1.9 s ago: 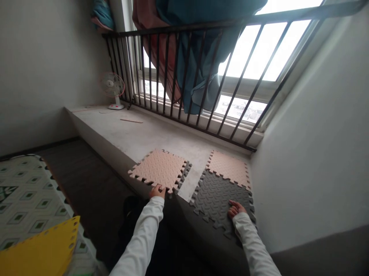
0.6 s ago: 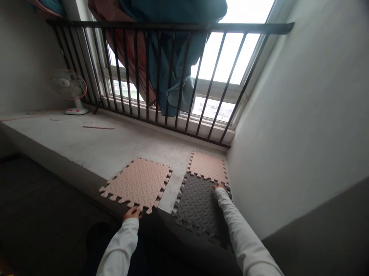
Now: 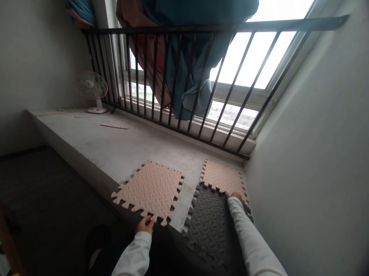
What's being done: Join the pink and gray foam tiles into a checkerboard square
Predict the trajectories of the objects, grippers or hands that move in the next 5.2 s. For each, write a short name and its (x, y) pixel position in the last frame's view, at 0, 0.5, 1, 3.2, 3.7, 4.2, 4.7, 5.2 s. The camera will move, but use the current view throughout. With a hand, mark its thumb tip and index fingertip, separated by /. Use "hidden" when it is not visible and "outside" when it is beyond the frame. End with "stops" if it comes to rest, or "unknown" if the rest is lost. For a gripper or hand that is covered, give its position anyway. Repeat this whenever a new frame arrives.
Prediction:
pink foam tile: (150, 190) (151, 189) (136, 184) hidden hidden hidden hidden hidden
pink foam tile: (224, 179) (219, 171) (169, 203) (147, 195) (144, 201) (139, 205) (135, 210) hidden
gray foam tile: (216, 226) (216, 226) (216, 226) (223, 232) (226, 228) (187, 182) (156, 188) (157, 186)
left hand: (153, 218)/(153, 216) (153, 217)/(153, 215) (152, 220)/(153, 215) (148, 213)/(140, 208) (148, 216)/(142, 211) stops
right hand: (227, 192)/(231, 194) (220, 171)/(226, 175) (182, 226)/(189, 221) (219, 271)/(222, 272) (232, 252)/(234, 255) (185, 205)/(185, 206) (172, 228)/(179, 222) (175, 210)/(175, 204)

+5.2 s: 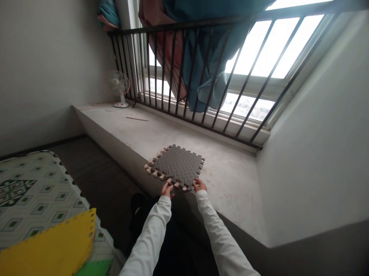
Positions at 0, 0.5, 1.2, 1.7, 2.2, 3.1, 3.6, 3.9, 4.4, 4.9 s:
gray foam tile: (178, 165) (175, 165) (175, 165) hidden hidden (182, 165) (228, 196) (231, 199) (233, 199) (235, 199)
right hand: (193, 183)/(193, 179) (190, 183)/(189, 179) (184, 187)/(192, 185) unknown

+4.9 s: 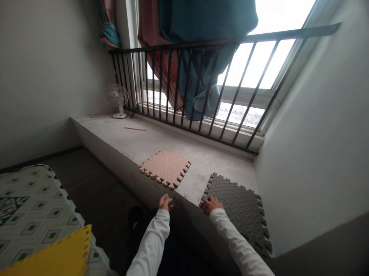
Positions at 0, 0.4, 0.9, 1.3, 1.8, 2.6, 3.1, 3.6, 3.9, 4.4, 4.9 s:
pink foam tile: (165, 166) (165, 166) (166, 162) (199, 181) (206, 189) (192, 178) (190, 177) stops
right hand: (204, 207)/(203, 202) (186, 198)/(185, 191) (179, 184)/(177, 178) (224, 207)/(217, 198) (229, 215)/(222, 209) (203, 202)/(200, 196) (201, 205)/(199, 199) (202, 205)/(199, 201) (204, 204)/(199, 202) (202, 205)/(198, 202) (201, 202)/(202, 193)

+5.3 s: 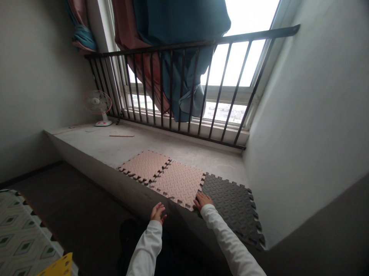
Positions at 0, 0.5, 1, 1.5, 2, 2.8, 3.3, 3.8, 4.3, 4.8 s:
pink foam tile: (145, 166) (145, 166) (145, 166) (145, 166) (145, 166) (145, 166) (141, 151) (196, 172) (223, 191) (225, 178)
right hand: (194, 201)/(195, 194) (195, 193)/(196, 190) (196, 189)/(200, 185) (196, 184)/(201, 179) (199, 180)/(203, 174) (157, 183)/(156, 178) (157, 174)/(157, 171) (226, 183)/(223, 182) (215, 209)/(218, 200) unknown

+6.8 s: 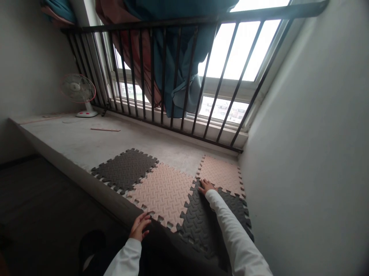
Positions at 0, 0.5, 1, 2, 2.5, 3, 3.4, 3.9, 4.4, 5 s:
gray foam tile: (126, 169) (126, 169) (126, 169) (126, 169) (127, 169) (126, 169) (159, 152) (182, 157) stops
left hand: (149, 219)/(146, 213) (148, 219)/(146, 213) (147, 221)/(145, 213) (148, 220)/(146, 214) (122, 196)/(123, 192) (125, 189)/(125, 184) (162, 162)/(162, 158) (193, 171)/(192, 168) (196, 176)/(196, 174) (196, 178)/(196, 176)
right hand: (199, 188)/(201, 180) (200, 189)/(204, 182) (211, 190)/(219, 187) unknown

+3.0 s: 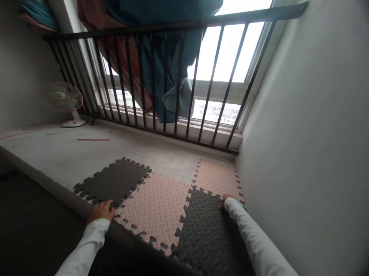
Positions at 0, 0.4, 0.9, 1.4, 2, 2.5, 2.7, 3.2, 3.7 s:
gray foam tile: (114, 182) (152, 161) (177, 163) (179, 166) stops
left hand: (112, 207)/(113, 200) (153, 171)/(154, 168) (188, 178)/(188, 175) (192, 184)/(192, 181) (192, 186)/(192, 184) (196, 193)/(191, 183) (193, 196)/(189, 184) (180, 188)/(178, 181) (176, 186)/(175, 179)

